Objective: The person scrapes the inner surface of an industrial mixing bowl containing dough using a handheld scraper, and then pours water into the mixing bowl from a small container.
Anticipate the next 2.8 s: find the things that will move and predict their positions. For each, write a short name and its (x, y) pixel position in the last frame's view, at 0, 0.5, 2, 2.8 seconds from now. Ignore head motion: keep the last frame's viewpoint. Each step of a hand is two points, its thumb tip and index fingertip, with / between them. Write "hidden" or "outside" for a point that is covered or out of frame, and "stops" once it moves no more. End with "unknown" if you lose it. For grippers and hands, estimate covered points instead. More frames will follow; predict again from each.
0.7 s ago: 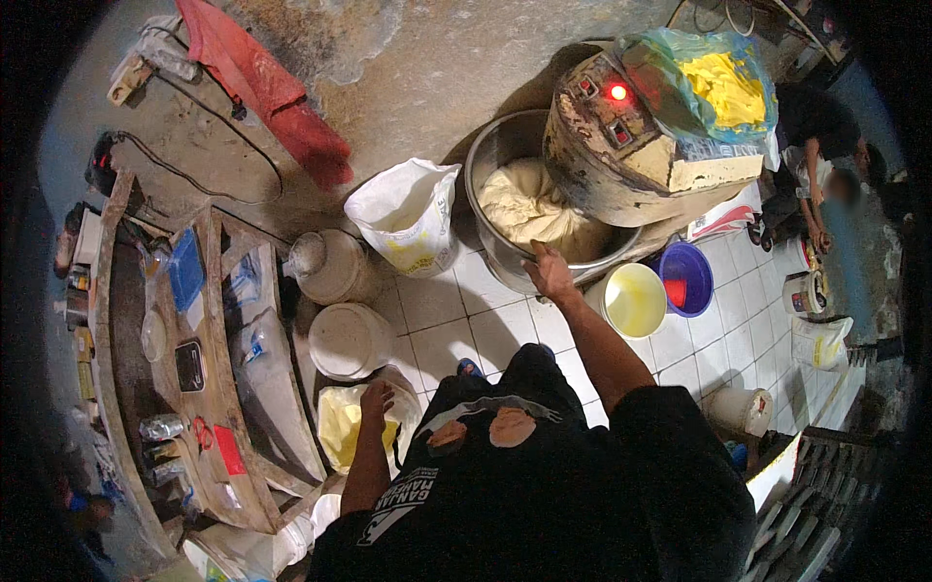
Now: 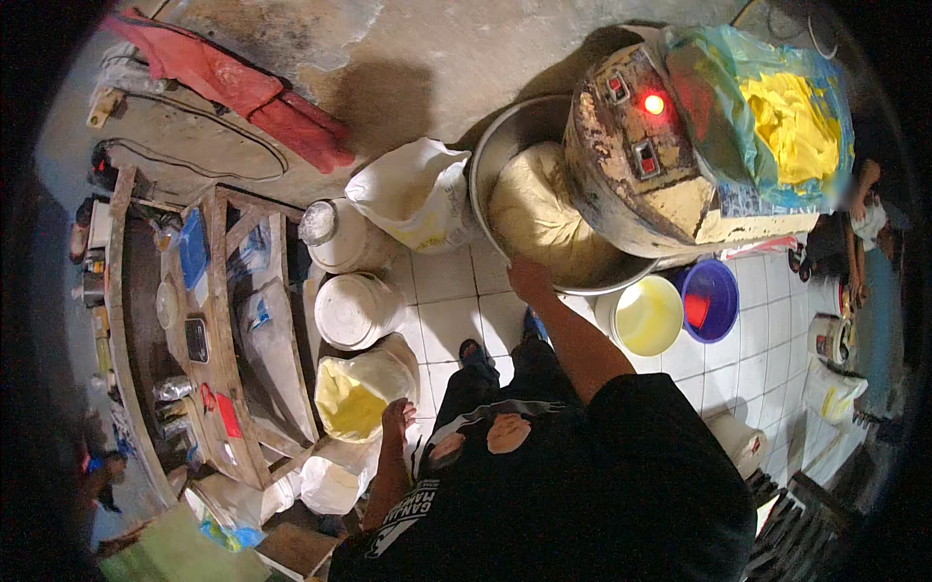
left hand: (403, 401)/(406, 401) (414, 392)/(419, 389) (453, 472)/(457, 467) (534, 529)/(538, 512)
right hand: (510, 269)/(516, 263) (538, 269)/(536, 259) (534, 244)/(537, 238) (385, 434)/(375, 426)

